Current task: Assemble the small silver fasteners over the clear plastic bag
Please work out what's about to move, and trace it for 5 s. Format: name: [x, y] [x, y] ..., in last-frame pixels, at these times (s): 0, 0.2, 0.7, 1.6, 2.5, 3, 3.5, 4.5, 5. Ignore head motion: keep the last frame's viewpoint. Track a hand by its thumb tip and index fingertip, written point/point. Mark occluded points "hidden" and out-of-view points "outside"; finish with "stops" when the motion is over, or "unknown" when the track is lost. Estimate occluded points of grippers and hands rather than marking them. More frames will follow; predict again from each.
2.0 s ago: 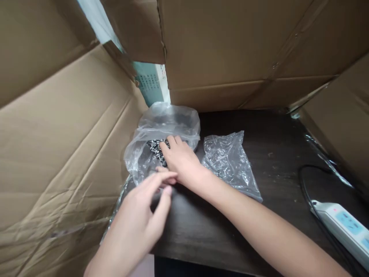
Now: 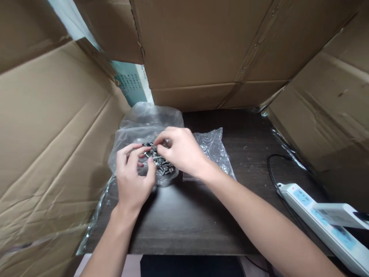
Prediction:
small silver ring fastener: hidden [203, 166] [203, 164] [202, 161] [202, 163] [203, 164] [204, 163] [206, 160] [208, 158]
left hand: [151, 157]/[151, 148] [169, 163]/[169, 155] [206, 169]/[206, 154] [197, 165]/[200, 158] [199, 167]/[202, 158] [198, 166]/[204, 149] [200, 165]/[211, 152] [201, 164]/[204, 157] [201, 163]/[204, 156]
right hand: [162, 144]/[155, 147] [186, 144]/[184, 144] [202, 159]/[197, 159] [204, 164]/[200, 160] [204, 165]/[200, 165] [205, 165]/[202, 164] [205, 166]/[202, 163] [202, 163]/[199, 157] [206, 160]/[202, 156]

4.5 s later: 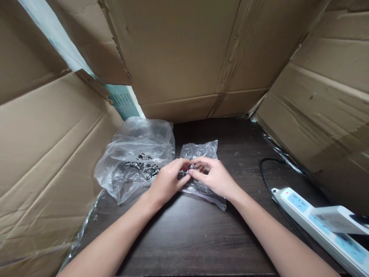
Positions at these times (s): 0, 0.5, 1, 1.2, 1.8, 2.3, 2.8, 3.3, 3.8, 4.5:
left hand: [189, 173]/[192, 166] [189, 171]/[191, 164] [188, 172]/[196, 159] [187, 172]/[196, 159] [189, 172]/[192, 165] [190, 175]/[193, 168] [189, 174]/[194, 165] [188, 174]/[195, 166] [187, 176]/[197, 167] [186, 176]/[193, 169]
right hand: [189, 171]/[186, 165] [193, 168]/[189, 165] [192, 169]/[193, 162] [191, 170]/[193, 163] [191, 172]/[195, 167] [192, 171]/[192, 162] [193, 168]/[188, 161] [192, 172]/[188, 160] [192, 173]/[186, 159] [194, 178]/[186, 159]

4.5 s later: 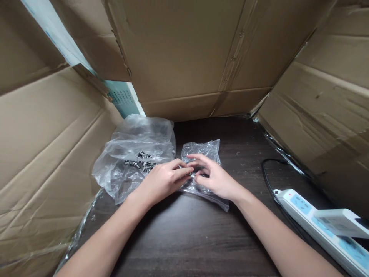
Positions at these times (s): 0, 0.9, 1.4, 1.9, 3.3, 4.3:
left hand: [187, 176]/[194, 169] [186, 172]/[190, 166] [186, 171]/[187, 166] [187, 171]/[188, 166] [189, 172]/[191, 168] [191, 173]/[190, 170]
right hand: [195, 178]/[187, 158] [201, 169]/[192, 155] [202, 166]/[194, 154] [203, 165]/[194, 157] [194, 169]/[192, 157] [194, 163]/[190, 170]

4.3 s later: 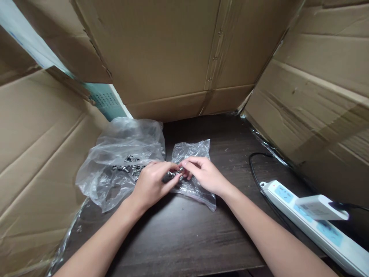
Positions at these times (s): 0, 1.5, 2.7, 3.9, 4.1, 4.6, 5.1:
left hand: [180, 173]/[178, 170] [182, 176]/[180, 173] [187, 185]/[193, 181] [175, 179]/[179, 176] [175, 181]/[178, 176] [173, 179]/[176, 176] [177, 174]/[181, 167]
right hand: [182, 163]/[179, 171] [187, 161]/[186, 174] [189, 168]/[190, 170] [192, 171]/[185, 171] [191, 172]/[184, 173] [180, 177]/[179, 179] [183, 170]/[179, 171]

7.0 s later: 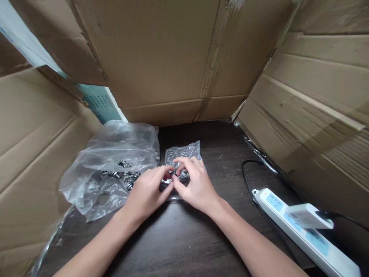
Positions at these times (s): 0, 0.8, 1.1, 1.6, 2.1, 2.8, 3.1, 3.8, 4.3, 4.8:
small silver screw fastener: [171, 173] [173, 173] [173, 174] [173, 174] [166, 178] hidden hidden hidden [170, 184] [170, 184]
left hand: [172, 180]/[174, 173] [172, 179]/[176, 170] [171, 177]/[173, 173] [172, 177]/[175, 171] [168, 180]/[173, 176] [165, 186]/[174, 179] [164, 188]/[173, 183] stops
right hand: [176, 176]/[172, 164] [181, 170]/[178, 177] [182, 170]/[180, 176] [180, 169]/[180, 178] [180, 182]/[171, 175] [174, 184]/[166, 184] [173, 188]/[168, 185] [174, 182]/[169, 182] [176, 186]/[170, 181] [174, 187]/[168, 184]

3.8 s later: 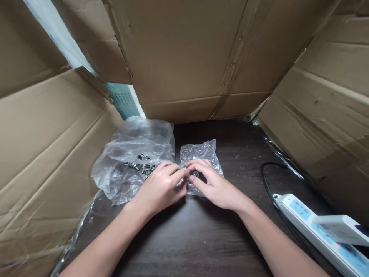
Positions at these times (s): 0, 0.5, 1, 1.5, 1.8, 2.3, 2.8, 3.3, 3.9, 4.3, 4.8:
right hand: [191, 177]/[186, 177] [192, 181]/[187, 175] [191, 182]/[185, 178] [190, 182]/[185, 180] [193, 181]/[183, 177] [190, 185]/[183, 179] [191, 184]/[185, 178] [192, 181]/[184, 179] [190, 180]/[183, 179] [195, 184]/[183, 177] [198, 180]/[189, 178]

